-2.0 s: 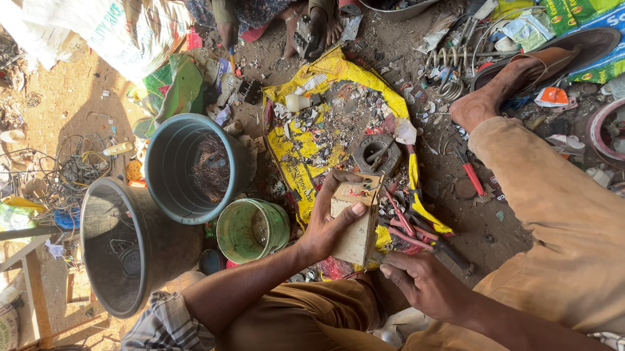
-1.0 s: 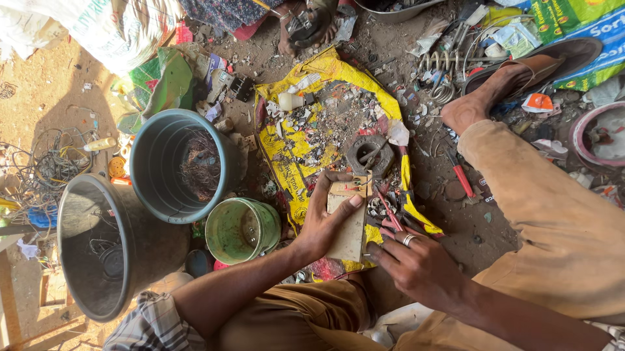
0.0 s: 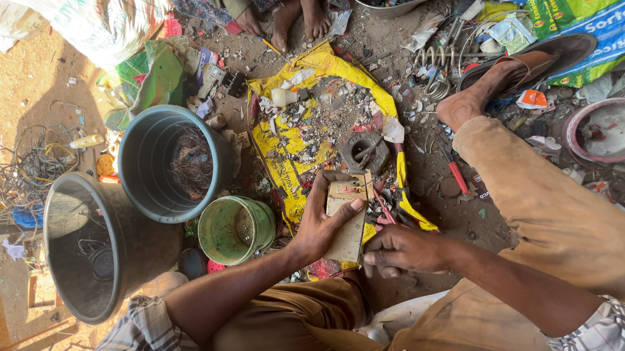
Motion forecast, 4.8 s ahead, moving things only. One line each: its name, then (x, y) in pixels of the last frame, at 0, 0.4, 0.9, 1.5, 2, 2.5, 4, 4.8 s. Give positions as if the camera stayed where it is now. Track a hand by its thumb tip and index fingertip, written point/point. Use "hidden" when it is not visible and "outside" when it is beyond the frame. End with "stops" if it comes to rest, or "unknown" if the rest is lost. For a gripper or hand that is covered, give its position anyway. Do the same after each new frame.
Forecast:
beige metal electrical box: (347, 218) (337, 220) (340, 218) (347, 218) (340, 218) (337, 219) (338, 221) (333, 212)
small dark-handled screwdriver: (367, 253) (362, 249) (367, 249) (368, 253) (370, 248) (365, 244) (369, 244) (438, 83)
left hand: (358, 202)/(346, 181) (344, 190)/(334, 180) (350, 193)/(337, 180) (357, 200)/(343, 182) (345, 189)/(338, 181) (340, 185)/(334, 181) (341, 188)/(336, 187) (309, 177)/(338, 179)
right hand: (366, 260)/(372, 274) (381, 253)/(370, 243) (375, 253)/(370, 253) (371, 259)/(382, 267) (375, 254)/(375, 252) (385, 250)/(368, 242) (358, 251)/(364, 243) (438, 101)/(421, 82)

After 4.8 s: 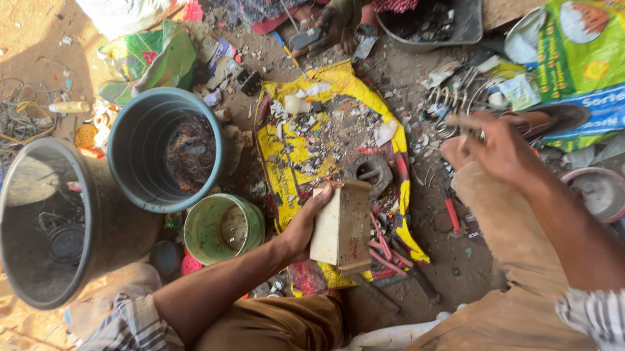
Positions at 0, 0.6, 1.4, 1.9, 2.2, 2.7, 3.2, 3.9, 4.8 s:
beige metal electrical box: (342, 226) (314, 255) (313, 268) (318, 264) (324, 270) (322, 268) stops
small dark-handled screwdriver: (465, 124) (375, 270) (370, 278) (364, 282) (358, 284) (352, 280) (351, 284) (350, 284) hidden
left hand: (327, 187)/(351, 195) (275, 222)/(309, 219) (274, 244)/(300, 232) (298, 263)/(310, 215) (318, 282)/(317, 222) (315, 271)/(312, 223) (322, 265)/(314, 227) (315, 255)/(314, 229) (316, 253)/(309, 230)
right hand: (461, 140)/(448, 119) (389, 283)/(373, 265) (383, 278)/(376, 273) (371, 291)/(359, 278) (363, 289)/(362, 302) (377, 296)/(361, 274) (372, 294)/(357, 278) (375, 297)/(364, 288) (361, 290)/(355, 277)

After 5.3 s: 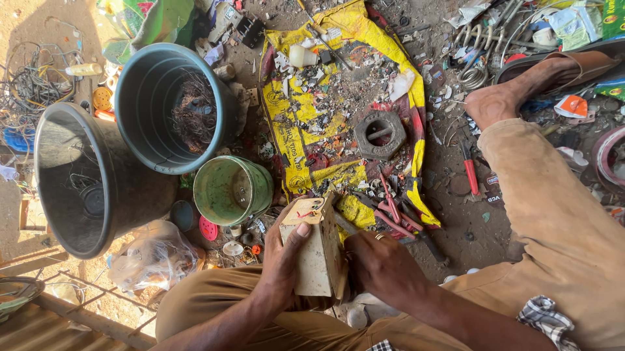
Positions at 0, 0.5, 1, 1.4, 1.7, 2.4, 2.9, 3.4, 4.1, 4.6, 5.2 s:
beige metal electrical box: (313, 247) (297, 228) (294, 228) (304, 232) (310, 231) (307, 236) (308, 236) (314, 234) (321, 248) (330, 257) (327, 260)
small dark-handled screwdriver: hidden hidden (367, 137) (380, 212) (371, 233) (370, 234) (373, 224) (365, 237) (372, 221) (383, 220) (385, 221)
red-handled screwdriver: (389, 197) (379, 181) (330, 109) (302, 92) (302, 92) (302, 92) (302, 92) (302, 92) hidden hidden hidden
left hand: (306, 229)/(308, 203) (266, 208)/(284, 189) (261, 203)/(287, 186) (269, 208)/(296, 194) (274, 208)/(298, 193) (274, 214)/(298, 191) (279, 219)/(302, 192) (296, 215)/(304, 193) (293, 223)/(323, 208) (303, 230)/(335, 214) (310, 247)/(329, 205)
right hand: (365, 261)/(358, 246) (379, 200)/(388, 203) (368, 140)/(364, 134) (382, 216)/(375, 206) (376, 241)/(365, 227) (376, 238)/(371, 230) (369, 224)/(370, 224) (355, 243)/(358, 240) (375, 231)/(357, 206) (391, 225)/(384, 216) (388, 225)/(382, 221)

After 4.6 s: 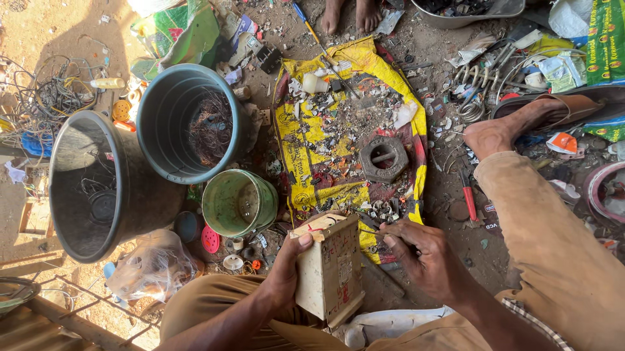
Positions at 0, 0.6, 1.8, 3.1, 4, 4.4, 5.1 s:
beige metal electrical box: (329, 267) (327, 269) (343, 311) (338, 313) (346, 302) (347, 296) (345, 296)
small dark-handled screwdriver: (383, 235) (384, 236) hidden (369, 273) hidden hidden hidden
left hand: (307, 238)/(336, 226) (313, 254)/(332, 217) (355, 308)/(346, 274) (343, 285)/(347, 279) (345, 281)/(345, 258) (340, 276)/(343, 258) (338, 271)/(344, 256)
right hand: (390, 240)/(384, 231) (387, 239)/(380, 237) (404, 286)/(388, 266) (387, 285)/(380, 274) (389, 276)/(382, 270) (393, 272)/(382, 262) (383, 270)/(382, 264)

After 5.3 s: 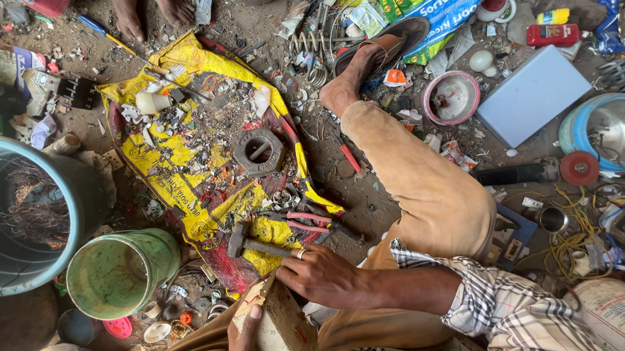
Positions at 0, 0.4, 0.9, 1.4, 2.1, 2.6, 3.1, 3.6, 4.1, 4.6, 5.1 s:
beige metal electrical box: (275, 318) (275, 316) (276, 322) (262, 318) (255, 320) (254, 315) (258, 315) (265, 318) stops
small dark-handled screwdriver: hidden hidden hidden hidden (287, 257) (275, 291) (276, 291) (286, 296) (287, 290) (278, 288) (286, 293)
left hand: (256, 300)/(260, 278) (256, 300)/(259, 279) (255, 304)/(261, 283) (224, 308)/(247, 286) (226, 310)/(245, 280) (231, 304)/(244, 275) (241, 310)/(239, 275) (266, 309)/(245, 277) (265, 304)/(241, 280) (258, 295)/(264, 286) (263, 301)/(253, 283)
right hand: (293, 277)/(288, 273) (293, 276)/(288, 273) (293, 280)/(279, 270) (295, 169)/(294, 160) (295, 258)/(282, 251) (281, 293)/(277, 285) (278, 288)/(284, 289) (291, 300)/(301, 294) (295, 291)/(306, 287) (303, 286)/(281, 280) (289, 301)/(299, 297)

